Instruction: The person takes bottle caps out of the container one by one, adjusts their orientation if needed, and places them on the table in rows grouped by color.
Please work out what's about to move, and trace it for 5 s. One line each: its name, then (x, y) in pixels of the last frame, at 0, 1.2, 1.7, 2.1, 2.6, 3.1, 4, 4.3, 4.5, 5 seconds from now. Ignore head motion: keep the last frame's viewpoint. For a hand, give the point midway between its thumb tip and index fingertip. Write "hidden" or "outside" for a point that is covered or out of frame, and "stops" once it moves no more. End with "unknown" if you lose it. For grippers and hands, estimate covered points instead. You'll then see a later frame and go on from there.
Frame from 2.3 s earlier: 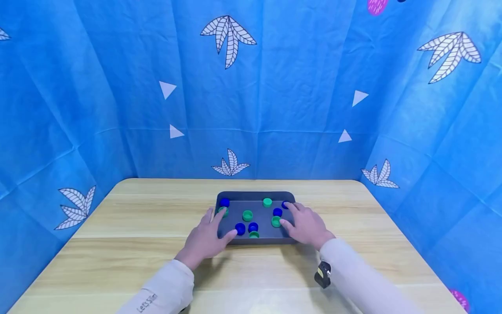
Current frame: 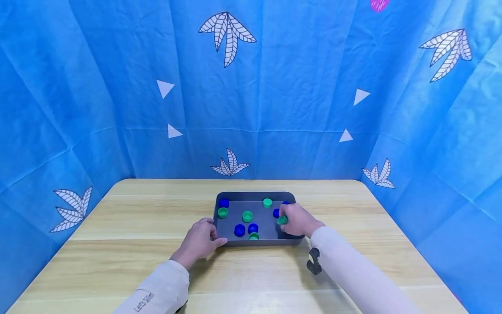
green bottle cap: (282, 221) (292, 222) (296, 224) (298, 228) (299, 235) (300, 241) (300, 252) stops
right hand: (278, 223) (287, 225) (289, 228) (291, 232) (294, 239) (296, 247) (296, 259) stops

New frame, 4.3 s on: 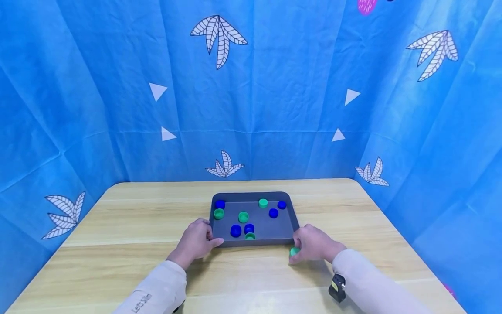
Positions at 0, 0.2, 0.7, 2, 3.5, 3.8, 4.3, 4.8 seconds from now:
right hand: (291, 259) (291, 260) (292, 260) (293, 256) (282, 219) (276, 214) (267, 209) (262, 208)

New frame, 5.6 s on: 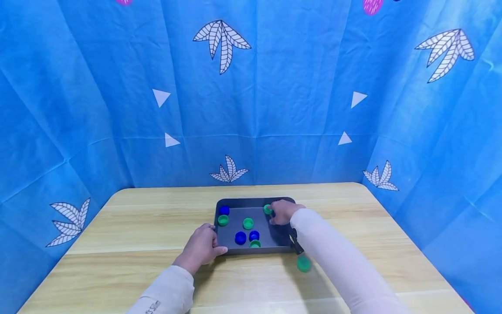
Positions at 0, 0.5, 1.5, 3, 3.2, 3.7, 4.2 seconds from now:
green bottle cap: (267, 209) (268, 216) (268, 218) (270, 214) (272, 214) (274, 216) (275, 220)

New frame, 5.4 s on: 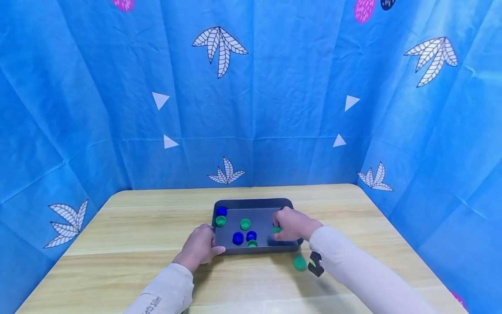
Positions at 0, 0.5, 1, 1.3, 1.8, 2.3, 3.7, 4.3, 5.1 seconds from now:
green bottle cap: (277, 230) (277, 235) (277, 238) (276, 242) (277, 248) (278, 253) (278, 262) stops
right hand: (274, 235) (273, 239) (273, 244) (272, 246) (274, 252) (275, 258) (278, 267) (276, 268) (274, 246)

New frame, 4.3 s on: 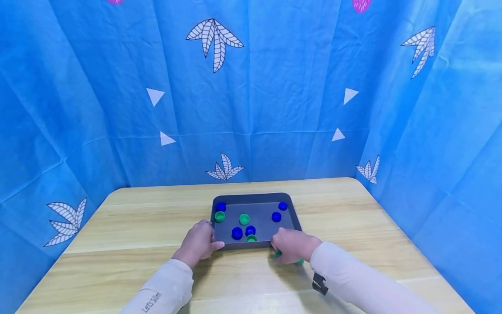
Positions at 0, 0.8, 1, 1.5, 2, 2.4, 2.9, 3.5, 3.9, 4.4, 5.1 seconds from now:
green bottle cap: (220, 216) (220, 216) (220, 216) (220, 216) hidden hidden hidden (227, 212) (229, 215) (235, 222) (243, 234)
left hand: (214, 246) (215, 245) (214, 245) (215, 244) (221, 223) (219, 212) (219, 215) (229, 212) (230, 219) (234, 228) (241, 237)
right hand: (275, 263) (272, 242) (281, 223) (292, 215) stops

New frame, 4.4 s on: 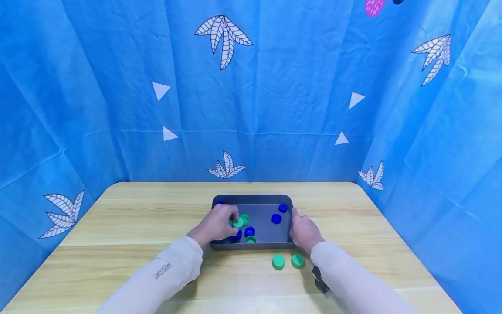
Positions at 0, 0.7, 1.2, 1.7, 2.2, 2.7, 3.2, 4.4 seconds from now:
green bottle cap: (237, 222) (245, 234) (250, 241) (254, 247) (259, 253) (259, 260) (259, 261) (258, 264)
left hand: (235, 228) (242, 238) (248, 246) (251, 254) (256, 260) (256, 266) (256, 269) (255, 271)

